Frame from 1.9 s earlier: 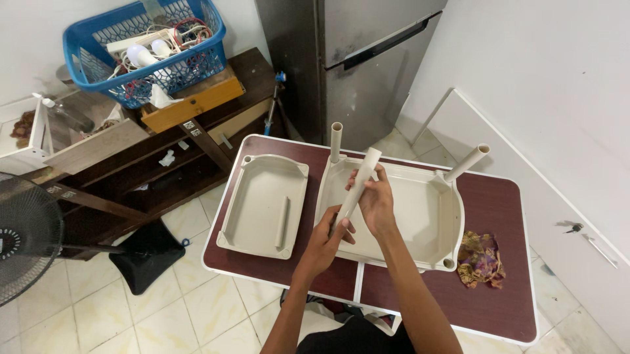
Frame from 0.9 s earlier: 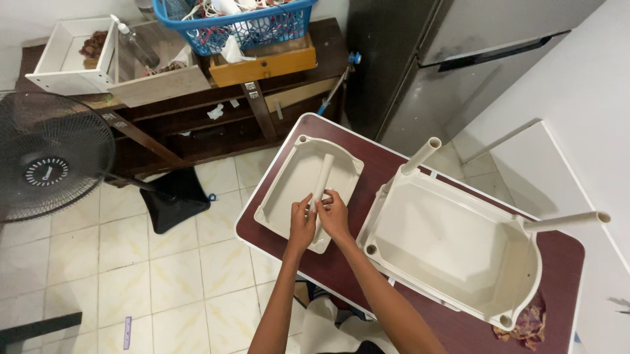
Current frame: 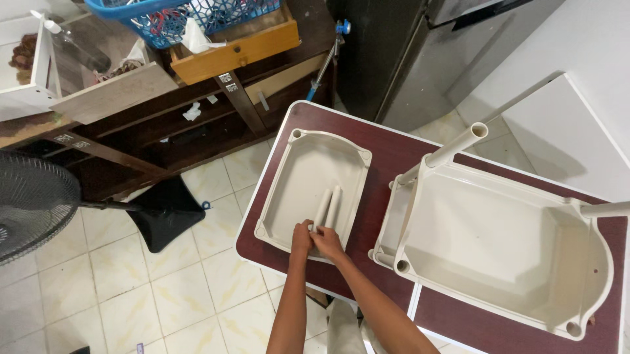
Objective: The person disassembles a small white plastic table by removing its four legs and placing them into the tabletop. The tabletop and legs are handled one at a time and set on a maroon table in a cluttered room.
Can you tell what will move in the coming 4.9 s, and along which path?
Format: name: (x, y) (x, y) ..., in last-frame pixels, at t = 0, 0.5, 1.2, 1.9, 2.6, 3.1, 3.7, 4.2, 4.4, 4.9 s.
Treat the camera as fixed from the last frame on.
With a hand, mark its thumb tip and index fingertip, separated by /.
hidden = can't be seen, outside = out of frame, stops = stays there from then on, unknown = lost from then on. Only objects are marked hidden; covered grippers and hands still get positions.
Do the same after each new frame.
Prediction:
white plastic tube leg: (606, 209) (606, 209) (606, 209) (606, 209) outside outside (621, 192) (621, 189) (616, 194) outside
left hand: (313, 232)/(312, 218) (316, 221)/(315, 204) (480, 198)/(486, 184) (609, 219)/(618, 189) (609, 252)/(584, 190) (605, 252)/(582, 190) (598, 251)/(577, 193) stops
right hand: (312, 233)/(316, 231) (314, 225)/(318, 215) (552, 231)/(567, 198) outside outside outside outside outside outside/(627, 188) outside

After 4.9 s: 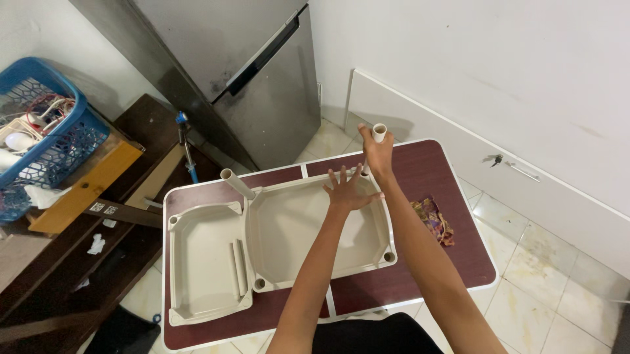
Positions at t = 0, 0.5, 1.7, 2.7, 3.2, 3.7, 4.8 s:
white plastic tube leg: (375, 147) (392, 159) (178, 227) (218, 281) (226, 277) (219, 279) (219, 279)
left hand: (382, 200)/(359, 166) (351, 171)/(361, 165) (192, 255)/(181, 244) (225, 296)/(216, 286) (231, 293)/(223, 281) (211, 279)/(208, 274) (252, 201)/(244, 193)
right hand: (360, 125)/(365, 144) (400, 122)/(397, 127) (179, 247)/(185, 223) (219, 297)/(228, 284) (226, 293)/(230, 294) (178, 301)/(184, 283) (222, 200)/(219, 187)

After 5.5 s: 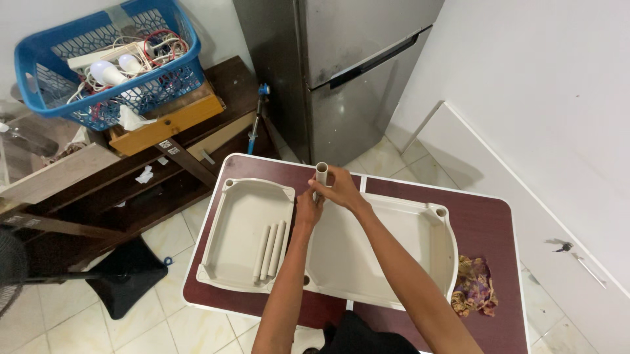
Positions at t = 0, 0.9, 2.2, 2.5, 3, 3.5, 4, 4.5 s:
white plastic tube leg: (320, 182) (320, 179) (327, 184) (343, 160) (334, 176) (279, 176) (248, 223) (252, 240)
left hand: (324, 195)/(321, 184) (325, 194)/(319, 188) (329, 196)/(323, 187) (326, 195)/(324, 183) (331, 211)/(335, 174) (280, 182)/(262, 154) (248, 228)/(241, 218) (250, 245)/(245, 240)
right hand: (311, 183)/(315, 181) (303, 170)/(313, 183) (312, 167)/(327, 187) (345, 149)/(352, 139) (336, 160)/(330, 145) (283, 200)/(278, 193) (248, 252)/(253, 241) (250, 270)/(251, 254)

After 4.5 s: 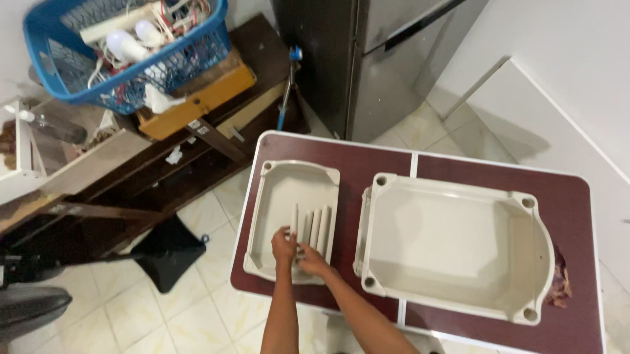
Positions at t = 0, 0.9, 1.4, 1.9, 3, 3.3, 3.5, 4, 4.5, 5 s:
white plastic tube leg: (293, 228) (300, 233) stops
left hand: (294, 234)/(288, 229) (297, 241)/(296, 231) (286, 211)/(291, 200) (407, 181)/(412, 166) (546, 327)/(549, 304) (520, 316)/(536, 305) (525, 319)/(526, 306) (526, 313)/(536, 299) (518, 298)/(534, 291) (511, 295)/(515, 286)
right hand: (296, 261)/(295, 244) (295, 269)/(291, 260) (296, 238)/(293, 214) (433, 213)/(443, 186) (496, 307)/(509, 290) (487, 300)/(502, 276) (488, 294)/(502, 275) (490, 283)/(508, 270) (482, 277)/(493, 262) (478, 286)/(498, 267)

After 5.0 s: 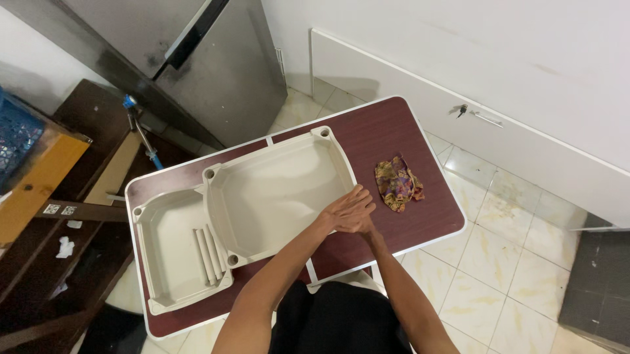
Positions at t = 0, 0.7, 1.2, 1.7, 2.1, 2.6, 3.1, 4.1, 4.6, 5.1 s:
left hand: (361, 217)/(361, 209) (361, 217)/(364, 206) (362, 217)/(364, 209) (361, 217)/(364, 208) (358, 217)/(364, 206) (359, 222)/(372, 202) (296, 199)/(295, 178) (229, 278)/(211, 262) (254, 259)/(240, 250) (268, 259)/(257, 245)
right hand: (340, 224)/(347, 201) (337, 213)/(345, 195) (337, 212)/(348, 193) (334, 217)/(344, 195) (335, 213)/(349, 195) (342, 221)/(350, 197) (373, 178)/(380, 160) (212, 248)/(205, 235) (247, 275)/(224, 265) (250, 272)/(229, 269)

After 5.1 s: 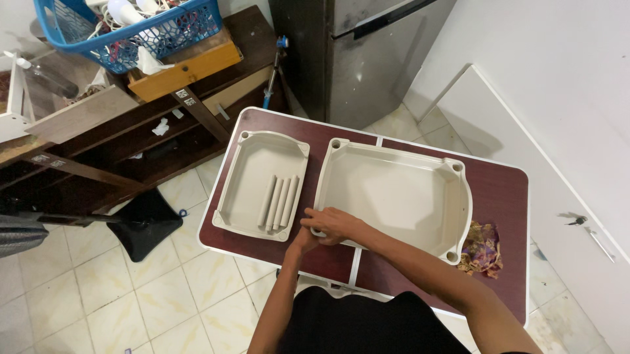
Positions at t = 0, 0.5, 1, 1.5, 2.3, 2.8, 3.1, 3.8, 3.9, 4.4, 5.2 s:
large white plastic tray tabletop: (393, 201) (393, 201) (393, 201) (393, 201) (393, 201) (393, 201) (393, 201) (393, 201) (392, 194) (400, 194) (400, 188)
left hand: (329, 237)/(326, 218) (332, 224)/(324, 213) (334, 221)/(325, 212) (333, 226)/(324, 211) (333, 223)/(326, 208) (312, 224)/(314, 206) (304, 176)/(302, 163) (330, 165)/(319, 143) (327, 167)/(321, 145) (330, 162)/(327, 153) (343, 208)/(329, 204)
right hand: (322, 239)/(309, 226) (306, 228)/(312, 222) (306, 228)/(310, 224) (308, 231)/(312, 227) (308, 222)/(314, 219) (312, 232)/(309, 206) (345, 196)/(349, 169) (455, 196)/(478, 180) (451, 203)/(468, 190) (464, 201)/(473, 195) (458, 152)/(468, 147)

